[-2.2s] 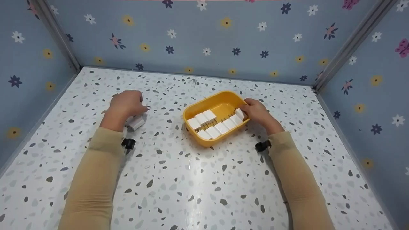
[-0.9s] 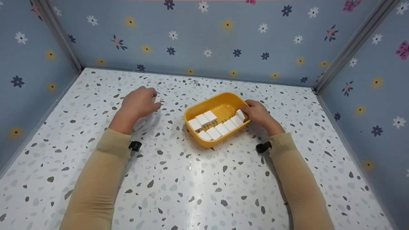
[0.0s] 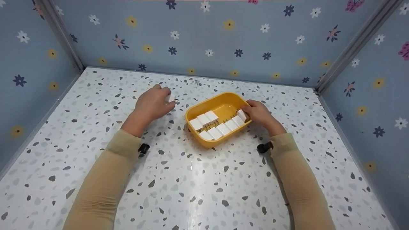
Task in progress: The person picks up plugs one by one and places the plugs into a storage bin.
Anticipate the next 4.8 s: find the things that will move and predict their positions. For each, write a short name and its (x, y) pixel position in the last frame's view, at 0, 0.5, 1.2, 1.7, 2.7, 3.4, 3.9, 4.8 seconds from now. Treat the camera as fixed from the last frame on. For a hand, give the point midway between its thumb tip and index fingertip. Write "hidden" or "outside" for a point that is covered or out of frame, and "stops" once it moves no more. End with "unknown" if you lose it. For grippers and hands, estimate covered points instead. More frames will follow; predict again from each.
white plug adapter: (171, 98) (178, 97) (186, 97) (193, 97) (209, 104) (215, 109) (219, 111) (222, 114)
left hand: (167, 96) (175, 96) (183, 96) (191, 96) (207, 103) (212, 109) (215, 111) (217, 113)

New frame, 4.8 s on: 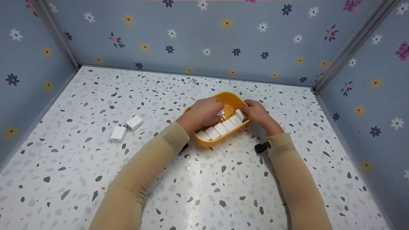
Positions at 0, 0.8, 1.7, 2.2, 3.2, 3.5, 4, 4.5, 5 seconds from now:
left hand: (215, 113) (212, 115) (204, 104) (180, 96) (141, 90) (132, 96) (127, 103) (125, 106) (131, 109)

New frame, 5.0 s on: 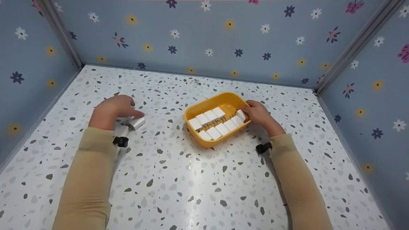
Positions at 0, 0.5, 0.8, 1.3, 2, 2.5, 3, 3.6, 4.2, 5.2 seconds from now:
white plug adapter: (137, 122) (137, 122) (137, 122) (137, 122) (136, 124) (140, 121) (149, 108) (161, 102) (170, 102) (184, 104)
left hand: (133, 109) (138, 111) (140, 113) (140, 118) (139, 118) (142, 114) (150, 108) (164, 101) (171, 102) (186, 105)

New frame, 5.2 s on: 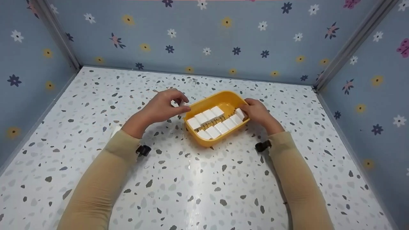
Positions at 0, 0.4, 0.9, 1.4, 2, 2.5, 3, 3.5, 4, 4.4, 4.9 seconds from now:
white plug adapter: (181, 104) (187, 105) (191, 105) (198, 107) (209, 107) (216, 107) (222, 105) (231, 100) (234, 105) (232, 103) (230, 102)
left hand: (184, 104) (188, 104) (191, 104) (198, 107) (209, 107) (216, 107) (222, 105) (230, 101) (233, 105) (231, 103) (227, 100)

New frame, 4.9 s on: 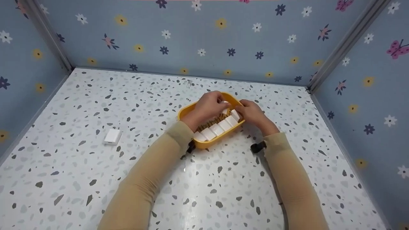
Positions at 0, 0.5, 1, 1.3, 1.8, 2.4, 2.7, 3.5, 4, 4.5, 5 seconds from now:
left hand: (223, 101) (221, 101) (222, 101) (221, 103) (220, 104) (218, 105) (218, 104) (220, 109) (216, 109) (219, 106) (221, 107)

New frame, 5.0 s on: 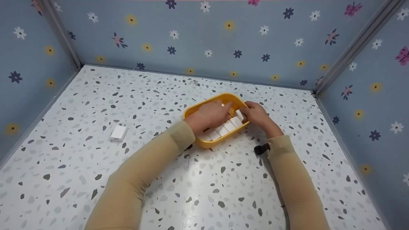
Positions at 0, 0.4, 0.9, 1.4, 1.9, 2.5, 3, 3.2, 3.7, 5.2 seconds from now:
left hand: (226, 107) (219, 112) (200, 95) (178, 96) (160, 98) (143, 102) (133, 117) (131, 118) (124, 126) (121, 122)

